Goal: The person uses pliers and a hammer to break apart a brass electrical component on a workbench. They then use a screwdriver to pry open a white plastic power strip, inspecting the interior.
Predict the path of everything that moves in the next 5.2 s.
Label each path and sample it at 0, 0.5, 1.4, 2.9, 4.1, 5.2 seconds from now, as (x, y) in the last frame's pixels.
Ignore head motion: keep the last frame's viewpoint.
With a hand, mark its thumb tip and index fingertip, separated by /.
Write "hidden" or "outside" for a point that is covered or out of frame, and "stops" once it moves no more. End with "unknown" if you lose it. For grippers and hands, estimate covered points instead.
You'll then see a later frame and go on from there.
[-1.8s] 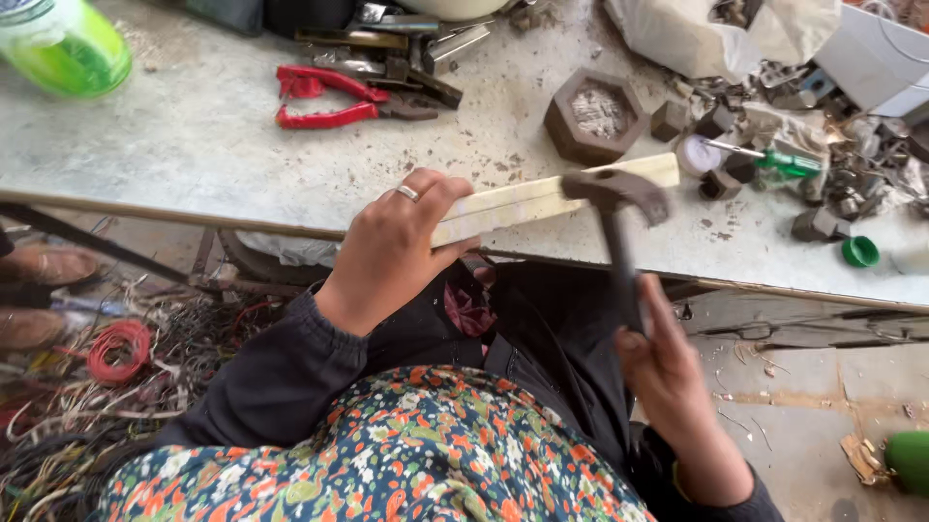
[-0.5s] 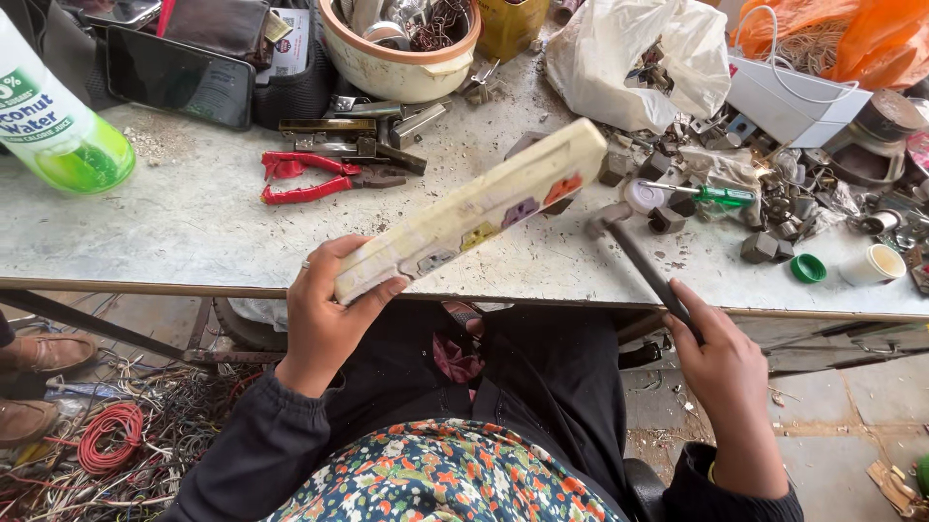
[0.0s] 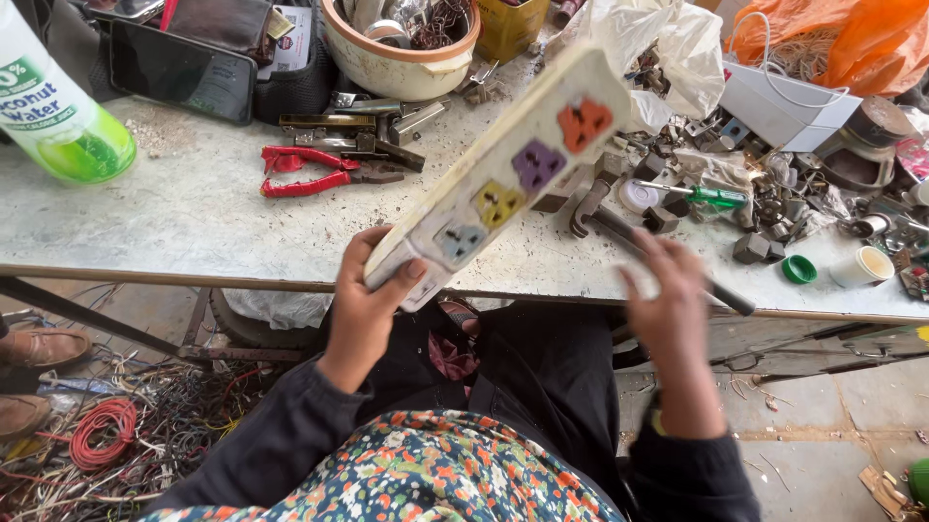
white plastic power strip: (501, 181) (584, 141) (522, 129) (535, 142) (556, 159) (433, 158)
claw hammer: (639, 246) (662, 248) stops
left hand: (418, 266)/(402, 234) (518, 281)/(504, 203) (504, 260)/(489, 184) (512, 261)/(494, 172) (503, 250)/(499, 182) (472, 223)/(460, 189)
right hand: (611, 275)/(635, 229) (515, 246)/(560, 169) (497, 280)/(520, 193) (514, 269)/(535, 188) (620, 232)/(546, 216) (572, 223)/(569, 183)

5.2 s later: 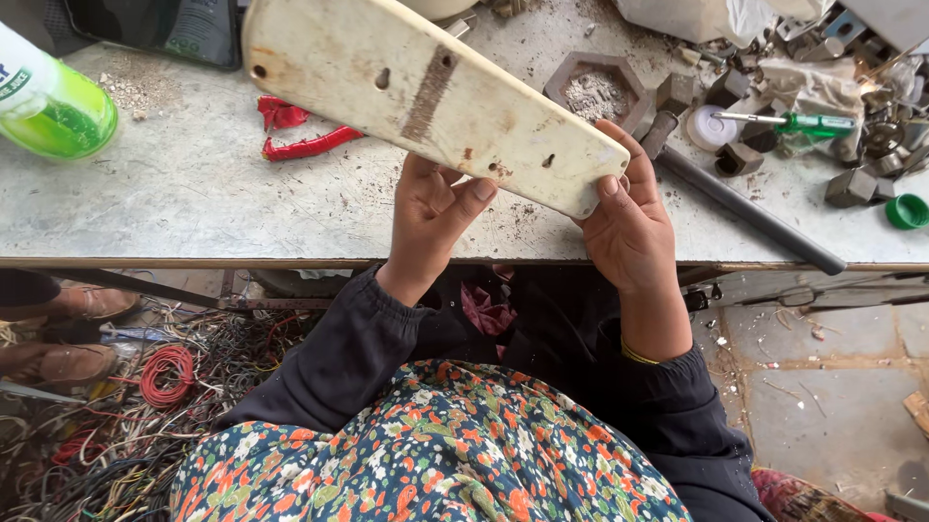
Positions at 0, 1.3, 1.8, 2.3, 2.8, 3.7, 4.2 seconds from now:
white plastic power strip: (433, 104) (402, 175) (391, 134) (284, 148) (359, 129) (411, 124) (423, 148)
green-handled Phillips screwdriver: (787, 123) (787, 123) (787, 123) (787, 123) (752, 111) (842, 193) (694, 255)
left hand: (485, 186)/(468, 143) (493, 230)/(433, 115) (429, 171)/(405, 111) (322, 173)/(293, 101) (406, 178)/(376, 108) (411, 168)/(303, 115) (463, 211)/(352, 144)
right hand: (608, 178)/(605, 124) (601, 191)/(583, 148) (584, 194)/(590, 142) (604, 37)/(606, 4) (757, 93)/(739, 82) (811, 181)/(817, 170) (721, 256)/(735, 238)

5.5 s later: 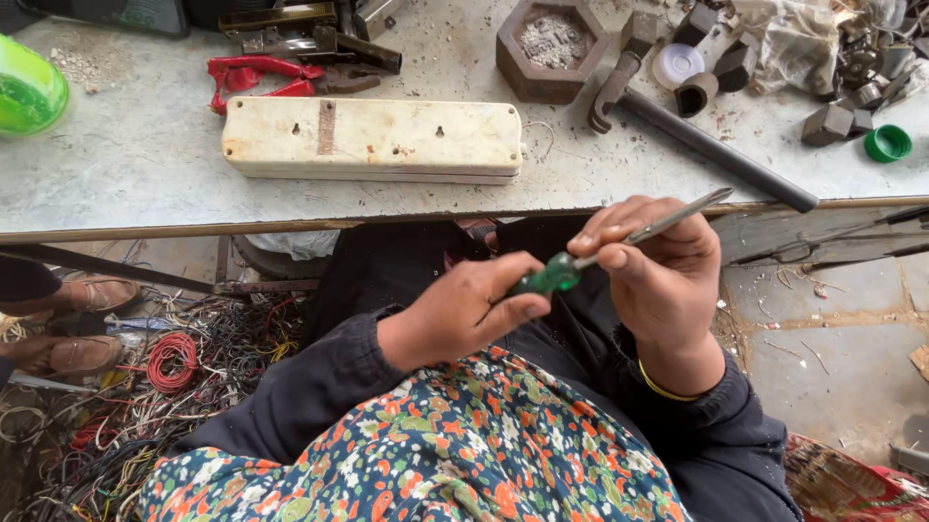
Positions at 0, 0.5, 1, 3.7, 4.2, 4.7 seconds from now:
green-handled Phillips screwdriver: (595, 258) (559, 245) (642, 196) hidden hidden hidden
left hand: (543, 309)/(539, 295) (523, 292)/(544, 291) (390, 190)/(391, 166) unknown
right hand: (608, 258)/(613, 246) (549, 273)/(535, 249) (642, 208)/(630, 192) outside outside outside

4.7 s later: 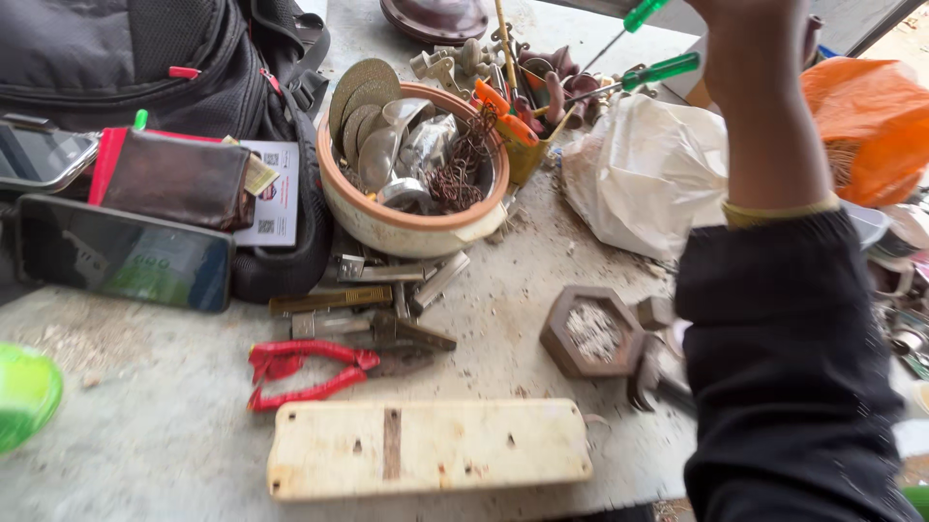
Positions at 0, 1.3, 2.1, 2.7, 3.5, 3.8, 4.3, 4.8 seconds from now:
white plastic power strip: (430, 447) (430, 447) outside outside outside outside outside outside
left hand: (399, 505)/(389, 506) outside outside outside outside outside outside outside

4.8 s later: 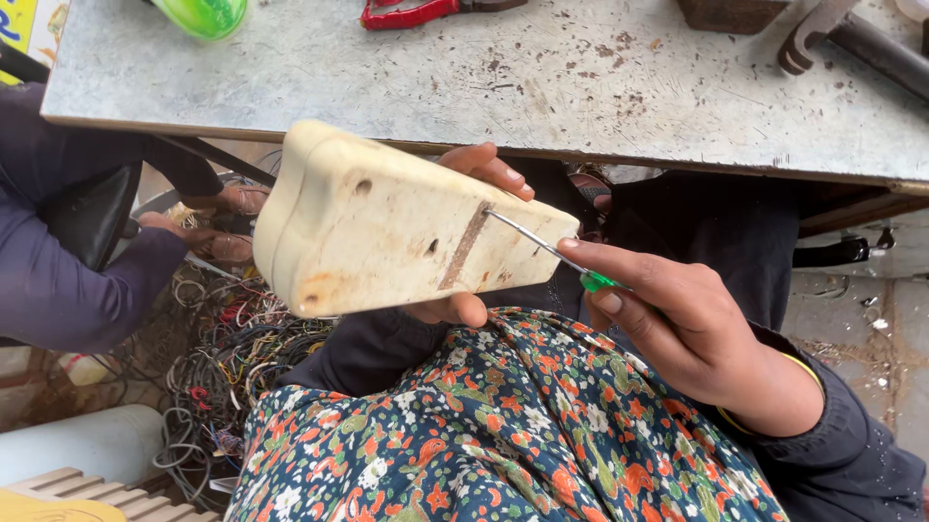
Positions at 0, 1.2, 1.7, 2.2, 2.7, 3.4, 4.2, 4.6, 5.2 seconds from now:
white plastic power strip: (414, 229) (460, 209) (468, 182) (438, 169) (451, 171) (445, 186) (446, 228) (472, 187) (474, 175)
green-handled flat screwdriver: (581, 271) (597, 248) (623, 245) (624, 235) (612, 228) (578, 233) (552, 252) (576, 233) (605, 242)
left hand: (476, 330)/(480, 154) (527, 272)/(504, 158) (514, 269)/(507, 182) (471, 240)/(490, 132) (483, 242)/(501, 136) (474, 288)/(490, 141) (474, 330)/(463, 140) (493, 307)/(501, 163) (485, 266)/(496, 186)
right hand: (609, 295)/(571, 246) (610, 286)/(585, 221) (622, 260)/(606, 215) (636, 263)/(627, 217) (617, 259)/(602, 211) (597, 279)/(587, 220) (585, 320)/(574, 241) (592, 293)/(586, 218) (608, 265)/(574, 203)

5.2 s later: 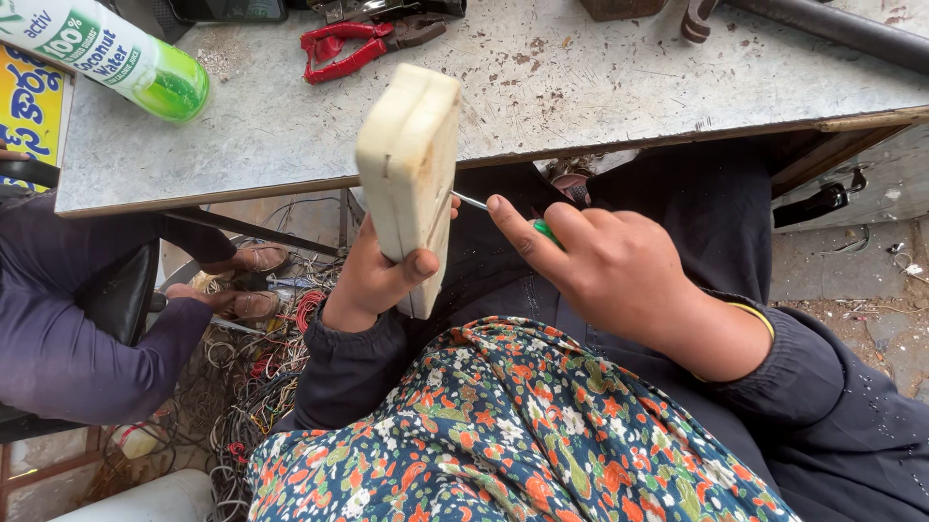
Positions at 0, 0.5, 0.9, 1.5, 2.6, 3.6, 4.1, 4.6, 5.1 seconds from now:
white plastic power strip: (412, 188) (409, 188) (399, 183) (369, 183) (405, 240) (413, 191) (400, 190) (387, 191) (391, 221)
green-handled flat screwdriver: (534, 225) (520, 212) (516, 198) (526, 225) (504, 236) (521, 228) (499, 224) (513, 242) (512, 252)
left hand: (427, 267)/(443, 195) (425, 266)/(443, 194) (406, 245)/(430, 169) (321, 232)/(415, 126) (457, 288)/(422, 164) (451, 269)/(439, 178) (397, 261)/(429, 161) (361, 253)/(419, 145) (410, 295)/(412, 159)
right hand: (548, 246)/(490, 195) (539, 245)/(503, 199) (547, 225)/(518, 174) (542, 244)/(522, 205) (539, 283)/(509, 219) (543, 268)/(497, 210) (542, 259)/(507, 216) (518, 258)/(493, 225) (518, 262)/(483, 240)

